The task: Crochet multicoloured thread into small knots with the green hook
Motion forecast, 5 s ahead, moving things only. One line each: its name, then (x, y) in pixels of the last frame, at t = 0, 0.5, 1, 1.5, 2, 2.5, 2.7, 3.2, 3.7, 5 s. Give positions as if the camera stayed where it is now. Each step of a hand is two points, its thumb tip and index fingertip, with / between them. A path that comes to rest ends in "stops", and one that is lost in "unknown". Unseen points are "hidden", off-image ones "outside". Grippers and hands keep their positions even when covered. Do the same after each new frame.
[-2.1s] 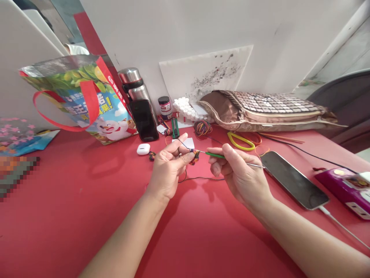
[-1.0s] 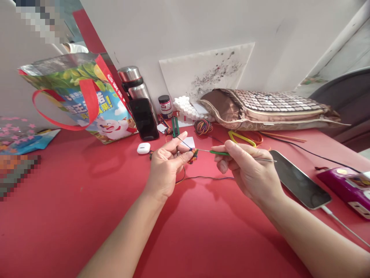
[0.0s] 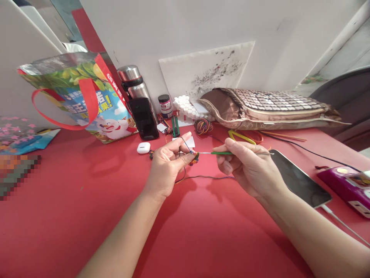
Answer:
multicoloured crochet piece with working thread: (194, 157) (203, 154) (197, 152) (198, 152) (202, 152) stops
left hand: (201, 151)/(195, 134) (208, 153)/(199, 135) (204, 150)/(193, 130) (210, 153)/(197, 131) (208, 153)/(194, 130) (209, 154)/(196, 129) (208, 152)/(195, 129) (206, 150)/(193, 128) (206, 150)/(193, 129) (209, 153)/(195, 133)
right hand: (224, 138)/(216, 151) (239, 128)/(216, 153) (221, 143)/(212, 150) (219, 149)/(208, 149) (219, 144)/(213, 149) (220, 144)/(213, 149) (221, 144)/(213, 146) (220, 148)/(213, 147) (221, 146)/(213, 150) (221, 143)/(215, 152)

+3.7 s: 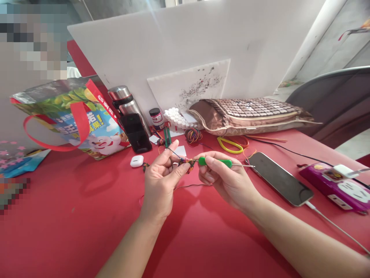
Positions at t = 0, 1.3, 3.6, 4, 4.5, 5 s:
green-handled crochet hook: (216, 162) (211, 161) hidden (203, 181) (206, 181) (203, 174)
multicoloured crochet piece with working thread: (188, 163) (190, 164) (161, 185) (176, 178) (181, 178) (181, 175)
left hand: (192, 161)/(180, 142) (195, 164)/(183, 145) (155, 170)/(166, 169) (183, 180)/(177, 162) (186, 179)/(178, 158) (182, 173)/(177, 160)

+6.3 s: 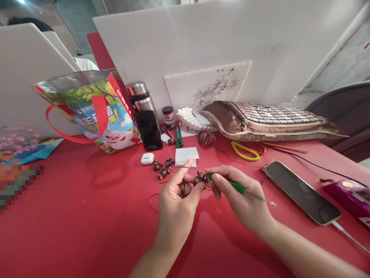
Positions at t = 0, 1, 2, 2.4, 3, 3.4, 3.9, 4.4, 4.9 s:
green-handled crochet hook: (228, 183) (238, 177) (245, 178) (246, 179) (238, 211) (232, 223) (250, 201) (250, 187) (237, 178)
multicoloured crochet piece with working thread: (201, 179) (213, 197) (210, 198) (209, 197) (201, 186) (201, 186) (200, 187) (205, 195) (206, 181)
left hand: (205, 178)/(193, 160) (219, 196)/(211, 168) (215, 197)/(212, 167) (214, 196)/(212, 167) (208, 185)/(203, 164) (204, 180)/(197, 157) (200, 182)/(201, 158) (205, 189)/(211, 167) (211, 182)/(200, 159)
right hand: (211, 176)/(205, 177) (231, 155)/(227, 181) (233, 156)/(231, 188) (232, 158)/(227, 186) (213, 207)/(204, 186) (210, 205)/(203, 190) (225, 186)/(224, 200) (228, 174)/(236, 197) (228, 163)/(219, 174)

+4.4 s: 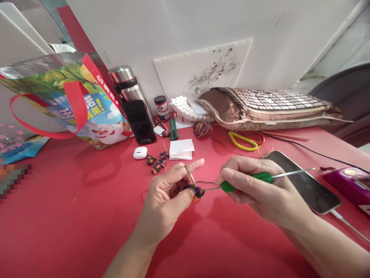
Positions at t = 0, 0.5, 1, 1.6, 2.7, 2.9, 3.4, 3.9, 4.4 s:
green-handled crochet hook: (246, 182) (232, 172) (225, 172) (231, 179) (224, 174) (223, 175) (226, 195) (228, 184) (238, 181)
multicoloured crochet piece with working thread: (197, 192) (198, 177) (194, 175) (200, 180) (198, 178) (197, 179) (198, 186) (196, 186) (193, 188)
left hand: (198, 185)/(204, 161) (204, 178)/(191, 152) (196, 172)/(188, 154) (203, 176)/(191, 153) (198, 170)/(187, 150) (199, 171)/(185, 151) (204, 177)/(189, 154) (200, 179)/(185, 151) (199, 179)/(189, 155)
right hand: (221, 169)/(231, 193) (222, 156)/(213, 168) (215, 161)/(209, 170) (218, 171)/(210, 177) (214, 164)/(205, 170) (213, 169)/(203, 170) (208, 190)/(197, 177) (220, 178)/(205, 172) (228, 174)/(213, 173)

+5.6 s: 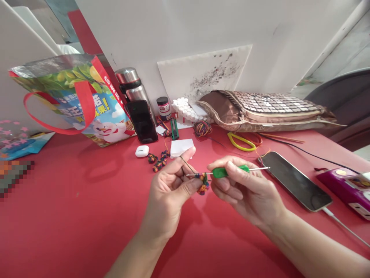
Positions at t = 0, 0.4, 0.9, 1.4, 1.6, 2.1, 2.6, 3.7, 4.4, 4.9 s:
green-handled crochet hook: (231, 171) (225, 170) (224, 169) (219, 171) (219, 170) (219, 169) (220, 174) stops
multicoloured crochet piece with working thread: (202, 182) (200, 175) (200, 174) (194, 175) (195, 178) (194, 175) (193, 178) (190, 178) (186, 176) (184, 177)
left hand: (206, 174)/(195, 148) (201, 169)/(190, 146) (203, 170)/(188, 151) (201, 170)/(189, 152) (201, 169)/(186, 149) (197, 169)/(181, 149) (199, 170)/(182, 148) (196, 166)/(184, 149) (190, 168)/(179, 149) (190, 168)/(181, 149)
right hand: (226, 163)/(215, 169) (220, 161)/(207, 164) (222, 159)/(206, 159) (215, 166)/(207, 166) (217, 161)/(208, 165) (218, 161)/(205, 160) (217, 168)/(204, 162) (211, 173)/(197, 162) (213, 172)/(201, 165) (215, 173)/(203, 166)

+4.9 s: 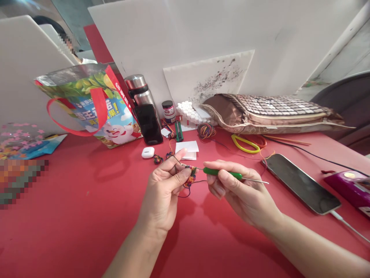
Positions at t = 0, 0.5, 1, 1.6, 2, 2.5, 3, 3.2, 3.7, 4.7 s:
green-handled crochet hook: (223, 175) (226, 174) (228, 174) (229, 173) (229, 173) (231, 172) (232, 172) (232, 172) (230, 172) (223, 166)
multicoloured crochet piece with working thread: (190, 175) (189, 175) (188, 175) (185, 174) (184, 173) (183, 174) (181, 173) (180, 173) (180, 173) (193, 173)
left hand: (196, 167)/(187, 150) (196, 166)/(186, 149) (197, 166)/(185, 150) (192, 165)/(186, 160) (186, 164)/(182, 150) (188, 166)/(185, 172) (185, 165)/(187, 167) (185, 167)/(188, 166) (185, 167)/(190, 155) (196, 163)/(187, 145)
right hand: (219, 172)/(208, 166) (221, 172)/(210, 166) (222, 172)/(211, 166) (221, 172)/(211, 166) (222, 171)/(212, 167) (225, 169)/(216, 169) (224, 170)/(216, 171) (223, 170)/(215, 171) (222, 171)/(214, 172) (222, 160)/(210, 159)

